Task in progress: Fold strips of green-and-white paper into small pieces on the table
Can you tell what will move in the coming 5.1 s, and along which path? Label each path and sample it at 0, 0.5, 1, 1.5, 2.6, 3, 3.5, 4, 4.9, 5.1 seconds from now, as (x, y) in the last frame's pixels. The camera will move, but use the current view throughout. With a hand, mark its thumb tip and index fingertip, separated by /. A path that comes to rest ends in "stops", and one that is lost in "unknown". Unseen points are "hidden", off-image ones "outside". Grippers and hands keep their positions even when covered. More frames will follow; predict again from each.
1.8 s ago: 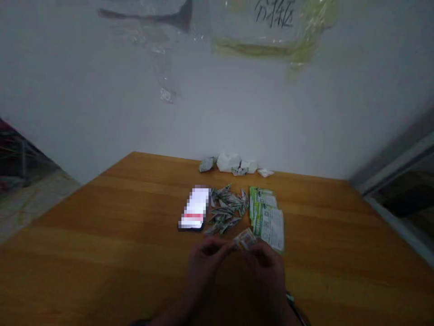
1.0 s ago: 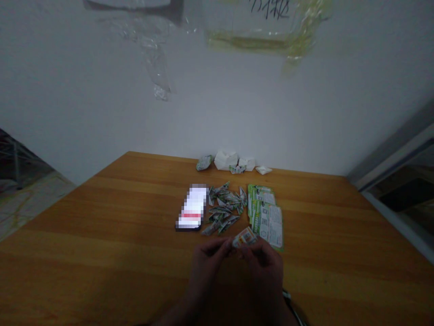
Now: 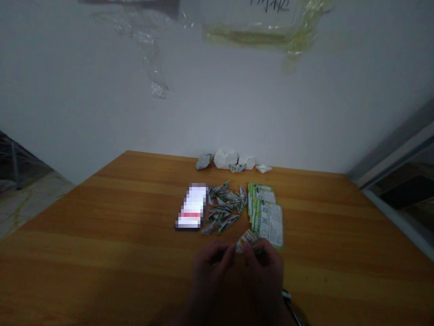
small folded green-and-white paper: (246, 240) (245, 244) (235, 247) (237, 252) (236, 259) (236, 256) (238, 247) (236, 246) (238, 239) (237, 239)
right hand: (245, 244)/(252, 257) (242, 246)/(249, 239) (251, 241)/(243, 228) (241, 245)/(240, 255) unknown

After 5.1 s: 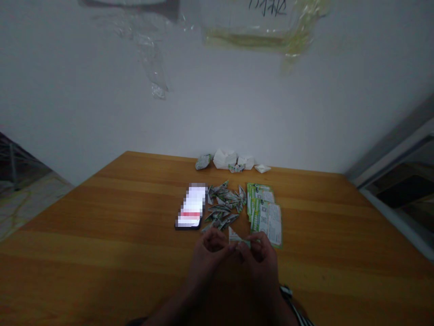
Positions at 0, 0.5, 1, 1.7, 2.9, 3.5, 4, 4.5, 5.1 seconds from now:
small folded green-and-white paper: (237, 238) (233, 236) (229, 245) (231, 247) (237, 241) (235, 243) (237, 244) (234, 243) (235, 238)
left hand: (238, 245)/(225, 246) (230, 234)/(235, 234) (231, 236)/(236, 245) (230, 255)/(240, 242) (235, 247)/(234, 238) (228, 237)/(230, 237) (231, 241)/(233, 236) (230, 237)/(230, 233) (225, 241)/(231, 236)
right hand: (241, 245)/(247, 245) (238, 253)/(229, 246) (231, 266)/(225, 255) (234, 251)/(229, 238) (243, 252)/(237, 232) (245, 239)/(240, 230) (248, 237)/(240, 232) (242, 244)/(237, 239) (245, 246)/(238, 240)

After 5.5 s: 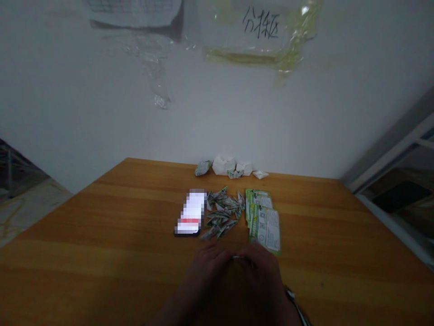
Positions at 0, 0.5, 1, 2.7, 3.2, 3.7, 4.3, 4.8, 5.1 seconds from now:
small folded green-and-white paper: (236, 257) (240, 251) (238, 243) (223, 253) (230, 248) (225, 258) (231, 238) (232, 256) (234, 256)
left hand: (227, 264)/(233, 263) (222, 265)/(235, 259) (231, 258)/(239, 242) (227, 252)/(232, 243) (229, 251)/(231, 231) (227, 243)/(229, 250) (227, 245)/(226, 229) unknown
right hand: (239, 256)/(237, 260) (250, 244)/(249, 252) (237, 251)/(237, 236) (228, 259)/(220, 245) (240, 249)/(230, 245) (230, 252)/(232, 243) (233, 248)/(234, 240) (233, 251)/(232, 235) (226, 266)/(228, 239)

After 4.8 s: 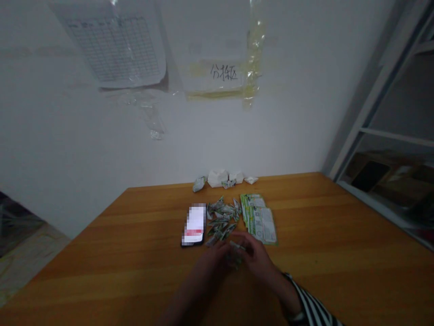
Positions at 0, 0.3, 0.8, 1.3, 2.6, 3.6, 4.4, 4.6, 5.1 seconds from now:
small folded green-and-white paper: (235, 254) (236, 252) (236, 244) (235, 245) (235, 251) (229, 250) (234, 251) (236, 253) (236, 259)
right hand: (236, 249)/(233, 235) (231, 262)/(229, 239) (238, 244)/(238, 245) (238, 242)/(236, 240) (236, 257)/(227, 244) (242, 247)/(231, 242) (235, 246)/(237, 249) (234, 247)/(239, 251) (237, 246)/(234, 256)

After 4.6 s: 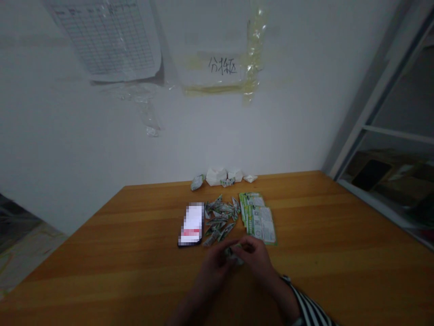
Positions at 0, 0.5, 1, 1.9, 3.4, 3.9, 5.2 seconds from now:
small folded green-and-white paper: (234, 254) (234, 261) (232, 266) (227, 258) (232, 247) (234, 247) (236, 239)
left hand: (238, 259)/(238, 243) (235, 257)/(237, 253) (232, 253)/(229, 233) (228, 246)/(230, 247) (226, 243)/(226, 243) (228, 241)/(223, 237) (228, 240)/(226, 230)
right hand: (232, 248)/(237, 252) (235, 247)/(232, 257) (232, 255)/(239, 266) (233, 256)/(230, 252) (240, 247)/(240, 253) (239, 240)/(245, 241) (240, 241)/(239, 247)

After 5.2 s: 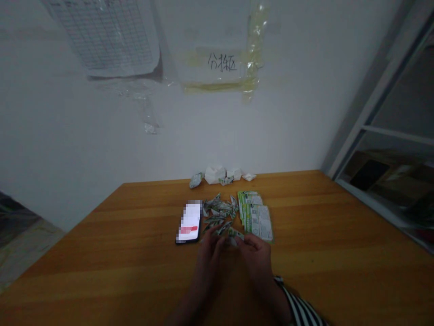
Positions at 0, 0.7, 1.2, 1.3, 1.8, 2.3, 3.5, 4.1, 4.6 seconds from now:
small folded green-and-white paper: (233, 237) (225, 262) (231, 239) (234, 238) (230, 241) (230, 239) (231, 231) stops
flat green-and-white paper sheet: (260, 223) (260, 223) (260, 223) (260, 223) (260, 223) (260, 223) (260, 223) (259, 220) (254, 231)
left hand: (225, 238)/(224, 228) (226, 252)/(227, 239) (220, 237)/(228, 238) (228, 245)/(228, 236) (229, 246)/(230, 245) (229, 241)/(228, 242) unknown
right hand: (237, 239)/(236, 245) (233, 258)/(225, 254) (237, 235)/(240, 243) (237, 235)/(241, 241) (234, 241)/(234, 246) (234, 240)/(237, 246) (240, 234)/(241, 222) (268, 220)/(275, 209) (240, 234)/(238, 226)

